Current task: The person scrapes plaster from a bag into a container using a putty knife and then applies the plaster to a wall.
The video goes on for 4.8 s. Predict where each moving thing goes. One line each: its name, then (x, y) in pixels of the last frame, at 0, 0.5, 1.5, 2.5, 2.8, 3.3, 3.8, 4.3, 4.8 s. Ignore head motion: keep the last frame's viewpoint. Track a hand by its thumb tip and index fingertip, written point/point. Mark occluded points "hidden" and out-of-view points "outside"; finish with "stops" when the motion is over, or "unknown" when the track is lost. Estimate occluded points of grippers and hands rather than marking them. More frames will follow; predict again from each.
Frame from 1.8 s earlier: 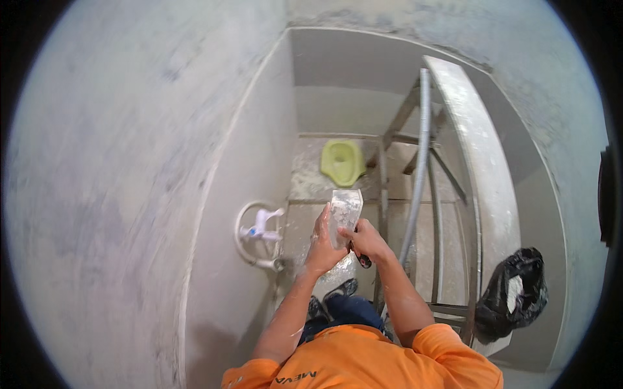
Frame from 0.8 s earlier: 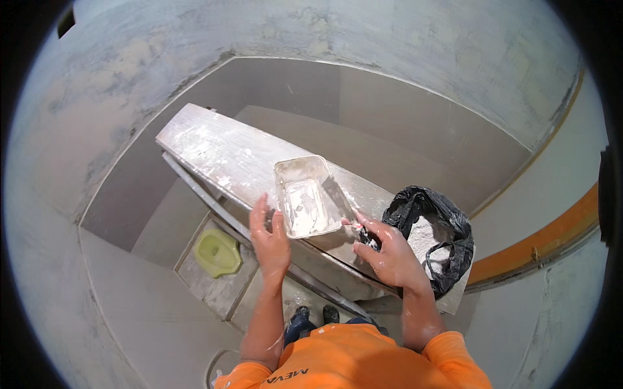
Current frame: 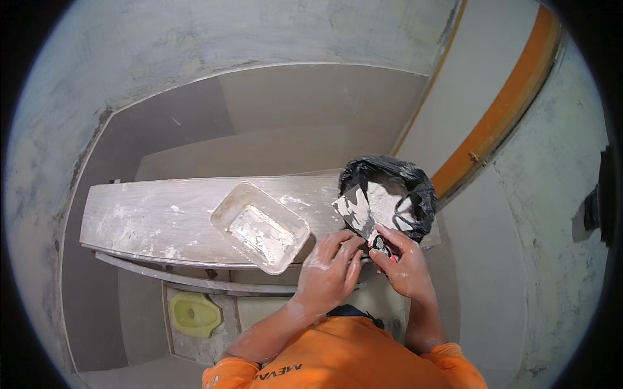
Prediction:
putty knife with black and red handle: (367, 226) (392, 224) (363, 226) (368, 220) (367, 224) (371, 228) (386, 227) (413, 224) (404, 226)
left hand: (358, 258)/(360, 240) (345, 223)/(338, 213) (343, 205)/(350, 219) (362, 206)/(362, 203) (350, 199)/(356, 205) (364, 200)/(359, 190) (338, 199)/(340, 191) (367, 205)/(356, 199) (339, 188)/(349, 185)
right hand: (373, 254)/(376, 229) (392, 255)/(397, 235) (363, 248)/(364, 238) (370, 241)/(371, 231) (367, 247)/(370, 233) (371, 246)/(375, 230) (391, 251)/(389, 239) (429, 235)/(431, 220) (415, 239)/(414, 223)

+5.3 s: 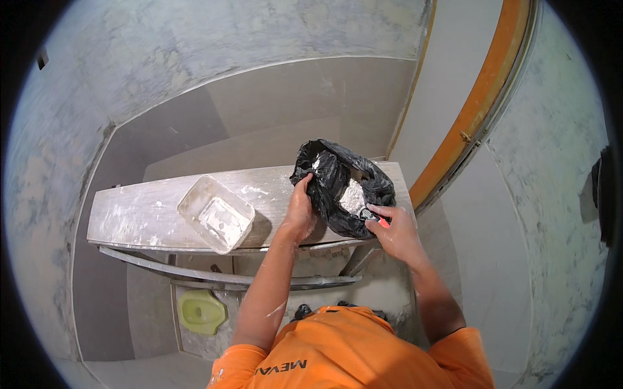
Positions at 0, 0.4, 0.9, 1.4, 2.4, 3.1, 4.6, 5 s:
clear plastic container: (216, 214) (216, 214) (216, 214) (216, 214) (218, 213) (226, 209) (238, 215) (220, 257)
putty knife with black and red handle: (362, 209) (367, 203) (366, 194) (320, 192) (235, 203) (243, 198) (320, 187) (246, 241)
left hand: (306, 175)/(320, 173) (281, 180)/(295, 173) (292, 212)/(273, 194) (227, 254)/(218, 245) (224, 244)/(204, 229) (223, 240)/(207, 220) (225, 242)/(214, 222) (224, 286)/(208, 271)
right hand: (370, 223)/(373, 209) (376, 219)/(378, 205) (385, 214)/(381, 194) (349, 210)/(341, 188) (259, 214)/(253, 196) (268, 213)/(263, 194) (343, 216)/(347, 196) (290, 249)/(273, 228)

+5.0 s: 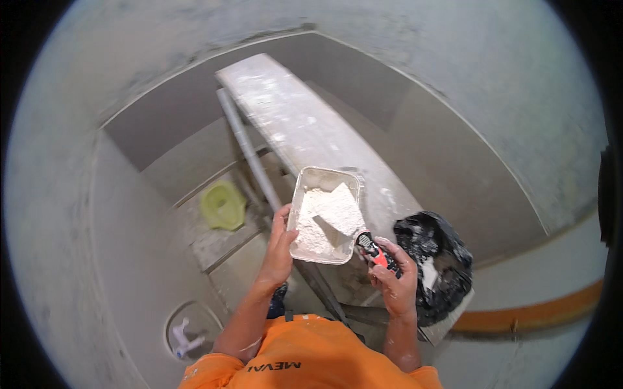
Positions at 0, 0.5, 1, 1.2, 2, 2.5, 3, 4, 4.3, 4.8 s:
clear plastic container: (324, 215) (252, 296) (230, 315) (226, 320) (216, 329) (219, 327) (226, 321) (226, 315) (240, 314) (234, 307)
putty knife with black and red handle: (353, 228) (279, 286) (244, 302) (235, 309) (229, 315) (228, 324) (224, 317) (228, 327) (238, 313) (231, 307)
left hand: (295, 232)/(295, 208) (243, 319)/(229, 300) (213, 346)/(200, 339) (194, 350)/(184, 346) (213, 342)/(216, 339) (213, 337)/(215, 332) (220, 336)/(225, 330) (221, 330)/(225, 324) (227, 325)/(235, 320) (220, 318)/(230, 311)
right hand: (376, 270)/(379, 242) (282, 281)/(276, 263) (234, 302)/(229, 289) (227, 312)/(226, 296) (221, 317)/(217, 311) (236, 318)/(235, 312) (236, 325)/(234, 317) (235, 330)/(238, 326) (250, 322)/(250, 314) (251, 318)/(243, 312)

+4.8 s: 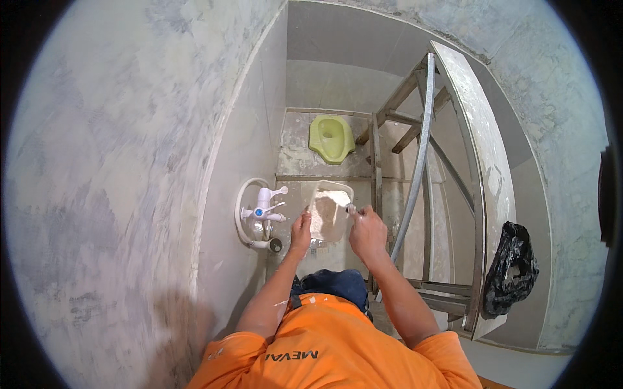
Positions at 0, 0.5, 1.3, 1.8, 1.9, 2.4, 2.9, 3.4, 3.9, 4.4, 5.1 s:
clear plastic container: (330, 211) (321, 210) (332, 208) (320, 209) (322, 207) (319, 199) (322, 203) (317, 206) (307, 235) (302, 239) (325, 221)
putty knife with black and red handle: (346, 204) (334, 213) (329, 226) (319, 233) (321, 227) (337, 213) (336, 214) (334, 218) (326, 236) (318, 235) (341, 230)
left hand: (307, 212)/(314, 214) (298, 216)/(302, 212) (307, 212)/(308, 202) (291, 213)/(301, 203) (293, 213)/(302, 201) (290, 207)/(296, 195) (296, 212)/(297, 199) (295, 215)/(297, 200) (285, 241)/(292, 233) (279, 246)/(288, 241) (303, 228)/(307, 218)
right hand: (357, 225)/(352, 217) (347, 234)/(344, 225) (339, 244)/(335, 231) (329, 246)/(331, 242) (331, 241)/(333, 238) (344, 237)/(346, 223) (348, 225)/(344, 232) (343, 228)/(339, 234) (334, 248)/(337, 250) (325, 245)/(328, 247) (353, 245)/(355, 235)

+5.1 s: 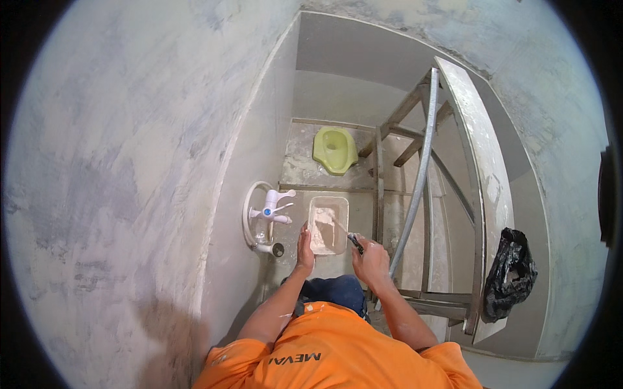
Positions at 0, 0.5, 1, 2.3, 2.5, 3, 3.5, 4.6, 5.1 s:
clear plastic container: (328, 226) (342, 207) (332, 207) (321, 206) (311, 191) (326, 188) (315, 177) (320, 193) (317, 195)
putty knife with black and red handle: (346, 233) (357, 206) (343, 201) (334, 217) (340, 213) (327, 224) (340, 207) (334, 217) (334, 211)
left hand: (307, 231)/(311, 223) (320, 212)/(321, 200) (300, 210)/(298, 197) (287, 215)/(293, 200) (284, 208)/(287, 189) (297, 200)/(296, 181) (292, 193)/(303, 187) (290, 203)/(294, 196) (287, 205)/(291, 197)
right hand: (357, 248)/(359, 239) (365, 230)/(361, 215) (356, 222)/(349, 209) (345, 238)/(348, 224) (352, 239)/(356, 222) (340, 232)/(333, 234) (351, 230)/(352, 218) (348, 235)/(345, 231) (345, 234)/(348, 233)

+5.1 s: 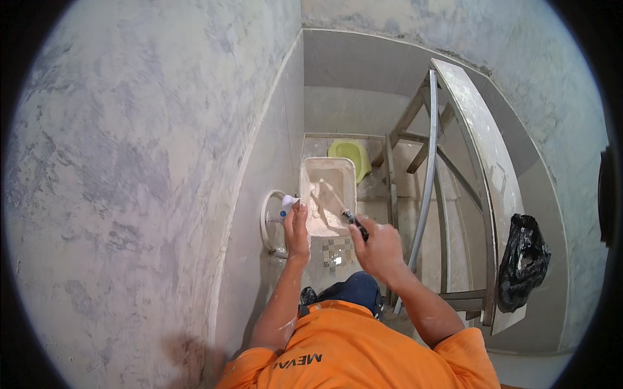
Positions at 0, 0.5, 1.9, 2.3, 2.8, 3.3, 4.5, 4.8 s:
clear plastic container: (328, 196) (314, 194) (318, 200) (315, 197) (312, 202) (311, 202) (443, 227) (465, 233)
putty knife with black and red handle: (343, 207) (330, 216) (327, 232) (323, 229) (332, 219) (325, 237) (467, 247) (489, 251)
left hand: (300, 206)/(304, 201) (290, 206)/(290, 198) (296, 214)/(292, 201) (287, 212)/(294, 197) (283, 213)/(307, 202) (278, 211)/(306, 200) (420, 214)/(436, 222) (449, 212)/(458, 229)
right hand: (354, 227)/(357, 227) (347, 225)/(349, 223) (339, 246)/(338, 251) (337, 241)/(333, 249) (345, 239)/(344, 228) (349, 253)/(344, 238) (474, 268)/(471, 271) (493, 270)/(481, 272)

